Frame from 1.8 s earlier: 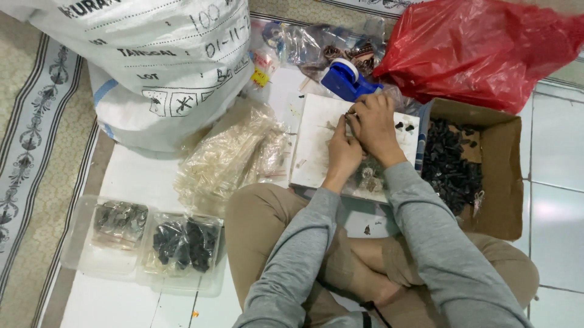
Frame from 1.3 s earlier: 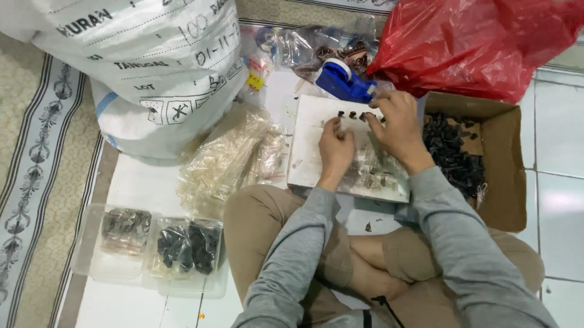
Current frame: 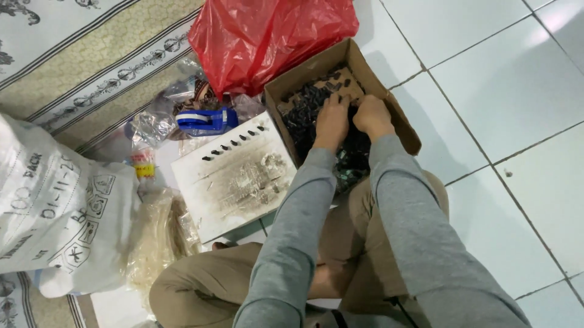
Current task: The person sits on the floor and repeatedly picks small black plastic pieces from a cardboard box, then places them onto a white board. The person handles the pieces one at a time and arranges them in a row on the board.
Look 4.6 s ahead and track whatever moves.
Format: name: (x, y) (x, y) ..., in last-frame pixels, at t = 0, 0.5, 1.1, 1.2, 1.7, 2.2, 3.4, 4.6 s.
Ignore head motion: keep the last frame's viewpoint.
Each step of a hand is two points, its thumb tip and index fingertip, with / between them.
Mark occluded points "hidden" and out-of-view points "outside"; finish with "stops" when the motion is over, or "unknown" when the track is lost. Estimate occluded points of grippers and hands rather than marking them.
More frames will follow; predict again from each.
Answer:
left hand: (340, 112)/(345, 100) (335, 109)/(339, 110) (333, 113)/(335, 110) (327, 115)/(331, 113) (318, 144)/(318, 139) (328, 154)/(330, 150) (339, 170)/(336, 168) (341, 172)/(340, 172)
right hand: (363, 115)/(361, 118) (357, 116)/(355, 115) (344, 107)/(347, 107) (355, 101)/(358, 104) (339, 124)/(338, 122) (331, 121)/(326, 119) (341, 135)/(346, 138) (355, 136)/(354, 136)

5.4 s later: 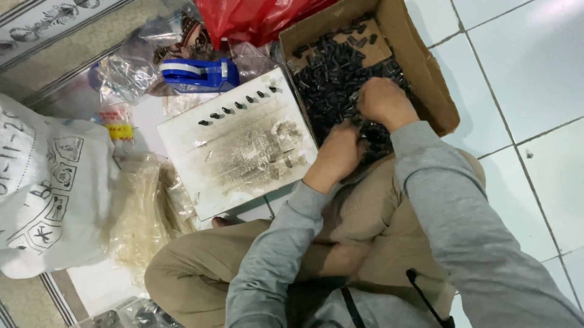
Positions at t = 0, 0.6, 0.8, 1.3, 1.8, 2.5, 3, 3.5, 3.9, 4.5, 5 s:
small black plastic piece: hidden hidden hidden hidden hidden hidden hidden hidden hidden (350, 84) (284, 151)
left hand: (364, 142)/(358, 141) (339, 112)/(339, 102) (328, 101)/(327, 89) (333, 135)/(338, 128) (338, 129)/(334, 104) (348, 149)/(339, 118) (342, 142)/(332, 120) (342, 139)/(340, 136) (344, 140)/(347, 139) (333, 126)/(331, 107) (278, 162)/(272, 148)
right hand: (368, 102)/(367, 108) (360, 116)/(358, 110) (340, 110)/(333, 100) (343, 94)/(331, 96) (367, 99)/(356, 87) (361, 88)/(350, 85) (347, 89)/(346, 99) (344, 92)/(346, 105) (337, 93)/(341, 97) (356, 85)/(351, 85) (290, 152)/(285, 150)

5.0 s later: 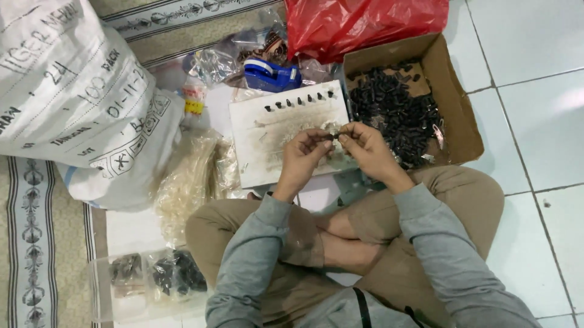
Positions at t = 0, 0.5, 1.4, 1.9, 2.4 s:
small black plastic piece: (336, 136) (335, 134) (340, 142) (333, 131) (312, 129)
small black plastic piece: (309, 144) (309, 145) hidden hidden (285, 136)
left hand: (329, 143)/(327, 132) (330, 140)/(330, 132) (337, 144)/(338, 136) (325, 133)/(325, 126) (292, 130)/(287, 117)
right hand: (341, 137)/(337, 135) (341, 135)/(336, 136) (342, 145)/(336, 147) (338, 138)/(336, 127) (318, 130)/(316, 126)

